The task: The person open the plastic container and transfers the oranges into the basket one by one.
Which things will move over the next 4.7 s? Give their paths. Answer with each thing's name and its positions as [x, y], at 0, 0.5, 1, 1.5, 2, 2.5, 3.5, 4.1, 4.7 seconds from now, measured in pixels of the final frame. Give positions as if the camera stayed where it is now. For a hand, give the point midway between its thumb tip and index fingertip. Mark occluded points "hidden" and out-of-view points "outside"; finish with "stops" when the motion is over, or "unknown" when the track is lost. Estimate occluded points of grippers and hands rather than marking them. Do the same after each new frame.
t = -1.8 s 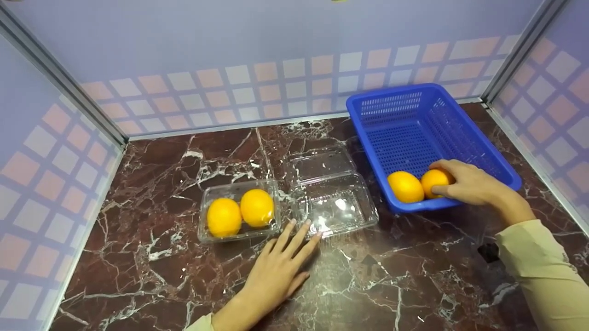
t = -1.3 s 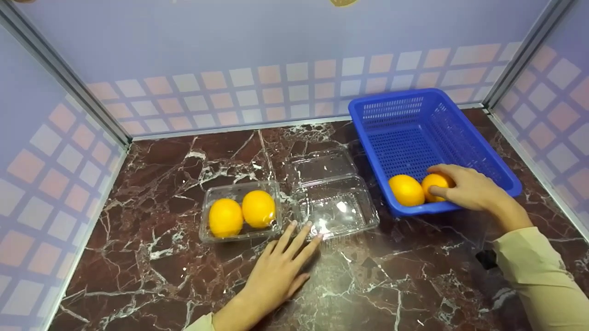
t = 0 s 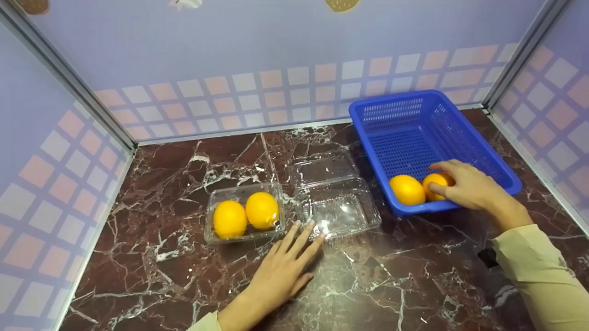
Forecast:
empty clear plastic clamshell container: [334, 193] [334, 193] [334, 193] [335, 194] [337, 191] [342, 182] stops
left hand: [315, 251] [316, 254] [317, 254] [317, 252] [321, 244] [330, 233] [328, 227] [275, 223] [234, 229]
right hand: [423, 172] [424, 169] [391, 205] [348, 244] [353, 245] [358, 234] [349, 238] [322, 245] [287, 242]

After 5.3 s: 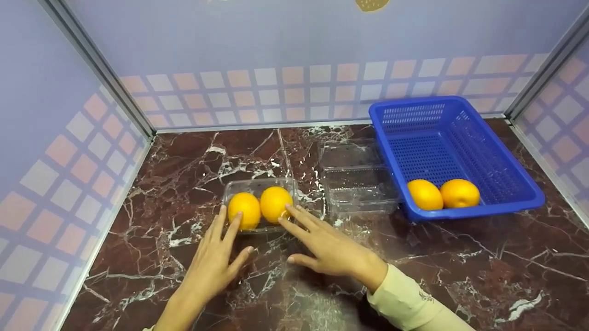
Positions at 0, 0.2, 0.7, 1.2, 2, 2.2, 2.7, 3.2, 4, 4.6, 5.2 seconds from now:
clear plastic clamshell container for oranges: [260, 206] [261, 207] [270, 211] [282, 216] stops
orange: [244, 211] [245, 211] [254, 217] [266, 223] stops
left hand: [244, 227] [245, 228] [254, 236] [265, 241] [243, 239] [245, 243] [253, 244] stops
right hand: [280, 235] [282, 235] [294, 236] [309, 237] [299, 236] [291, 241] [277, 240] stops

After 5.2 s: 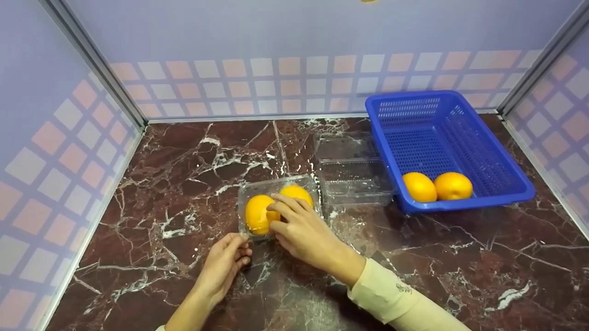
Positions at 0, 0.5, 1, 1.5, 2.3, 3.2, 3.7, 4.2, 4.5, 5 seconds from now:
left hand: [246, 234] [245, 236] [261, 252] [286, 268] [291, 229] [293, 217] [293, 219] [293, 217] [295, 214] [301, 220]
right hand: [272, 229] [282, 229] [292, 221] [313, 211] [322, 217] [314, 223] [315, 222] [315, 220] [314, 223] [308, 230]

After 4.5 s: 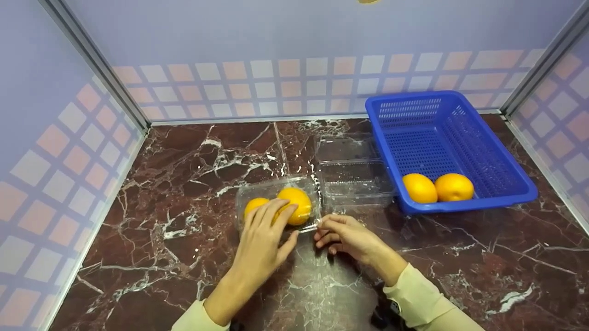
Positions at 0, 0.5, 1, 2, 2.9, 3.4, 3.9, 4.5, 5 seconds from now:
clear plastic clamshell container for oranges: [277, 209] [277, 208] [275, 199] stops
left hand: [294, 215] [299, 221] [300, 229] [258, 233] [242, 223] stops
right hand: [314, 224] [307, 232] [302, 237] [286, 243] [262, 217] [251, 212] stops

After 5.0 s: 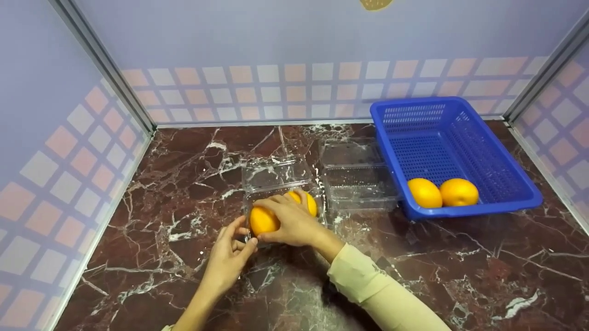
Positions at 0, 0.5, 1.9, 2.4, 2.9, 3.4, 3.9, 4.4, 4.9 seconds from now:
orange: [265, 220] [265, 219] [278, 205] [291, 201] [309, 194] [333, 181] [351, 171] [373, 165] [392, 160]
right hand: [254, 216] [254, 217] [267, 204] [279, 197] [298, 190] [322, 178] [340, 167] [362, 160] [383, 152]

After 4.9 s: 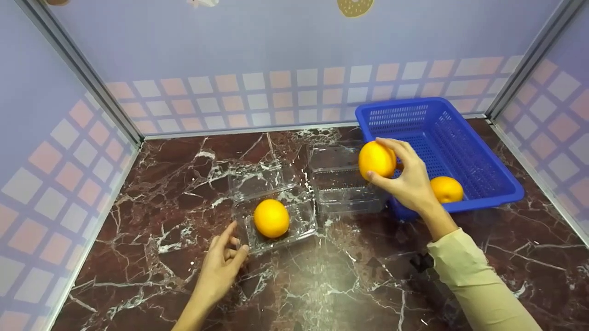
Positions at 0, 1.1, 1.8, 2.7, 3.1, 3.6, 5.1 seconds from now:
orange: [377, 161] [400, 153] [405, 156] [396, 160] [394, 163] stops
right hand: [368, 153] [394, 143] [398, 143] [388, 150] [387, 154] [385, 157] [393, 140]

